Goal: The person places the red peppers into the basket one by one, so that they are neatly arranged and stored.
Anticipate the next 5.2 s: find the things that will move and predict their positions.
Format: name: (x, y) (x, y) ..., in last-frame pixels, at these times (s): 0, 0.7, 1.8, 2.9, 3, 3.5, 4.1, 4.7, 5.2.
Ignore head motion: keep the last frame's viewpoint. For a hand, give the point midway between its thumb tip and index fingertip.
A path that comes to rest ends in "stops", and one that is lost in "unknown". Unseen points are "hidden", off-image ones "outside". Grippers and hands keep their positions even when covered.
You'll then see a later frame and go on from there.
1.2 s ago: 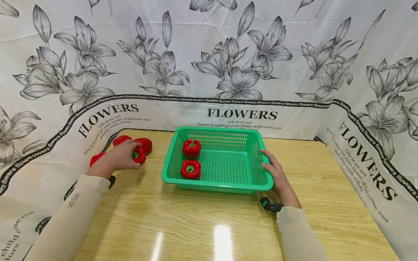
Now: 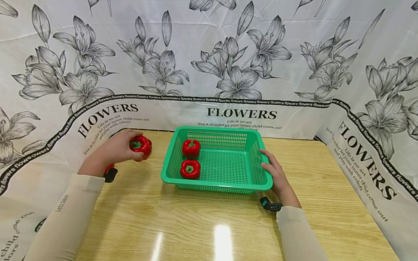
red bell pepper: (139, 147) (148, 146) (167, 145) (188, 145) (190, 146) (199, 147) (206, 153) (209, 161) (210, 163)
left hand: (150, 145) (157, 142) (177, 142) (199, 144) (202, 145) (209, 148) (217, 153) (220, 160) (221, 163)

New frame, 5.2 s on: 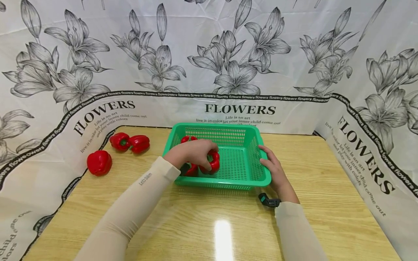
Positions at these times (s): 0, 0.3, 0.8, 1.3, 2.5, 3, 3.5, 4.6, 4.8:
left hand: (220, 161) (221, 161) (222, 164) (222, 166) (222, 159) (221, 147) (208, 135) (172, 124) (169, 124)

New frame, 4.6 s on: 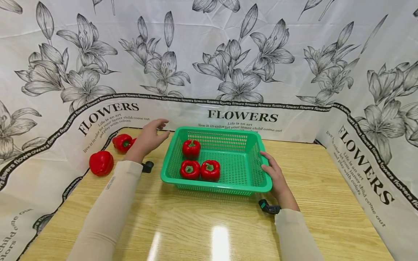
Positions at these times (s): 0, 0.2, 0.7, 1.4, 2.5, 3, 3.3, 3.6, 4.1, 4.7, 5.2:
left hand: (176, 127) (173, 127) (164, 129) (154, 133) (146, 138) (143, 140) (144, 142) stops

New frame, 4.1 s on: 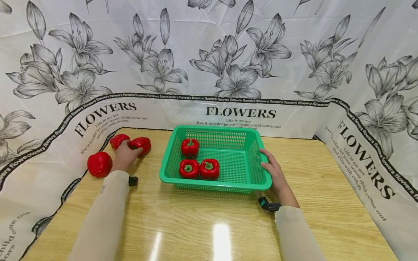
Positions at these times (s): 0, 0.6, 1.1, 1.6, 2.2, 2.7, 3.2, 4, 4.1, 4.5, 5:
red bell pepper: (140, 146) (140, 147) (139, 149) (141, 147) (143, 145) (146, 139) (149, 134) (159, 130) (161, 130) (167, 130) (175, 131)
left hand: (143, 144) (143, 144) (143, 143) (145, 142) (149, 139) (152, 133) (156, 128) (167, 125) (169, 125) (176, 125) (184, 126)

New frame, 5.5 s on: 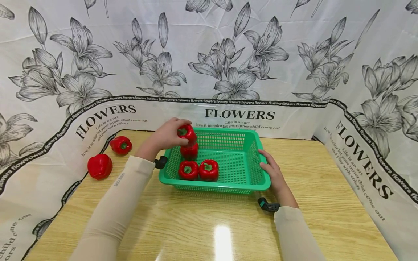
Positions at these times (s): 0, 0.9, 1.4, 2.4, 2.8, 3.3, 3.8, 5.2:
red bell pepper: (186, 136) (198, 142) (203, 144) (208, 146) (208, 147) stops
left hand: (196, 132) (208, 139) (212, 141) (218, 143) (219, 146) (220, 148) (220, 148) (218, 140)

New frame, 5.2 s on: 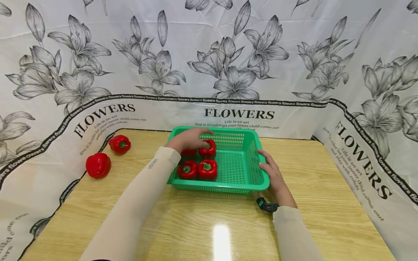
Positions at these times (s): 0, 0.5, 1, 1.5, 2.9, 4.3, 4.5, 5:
left hand: (217, 139) (211, 136) (200, 138) (186, 138) (146, 138) (112, 151) (111, 155) (109, 158)

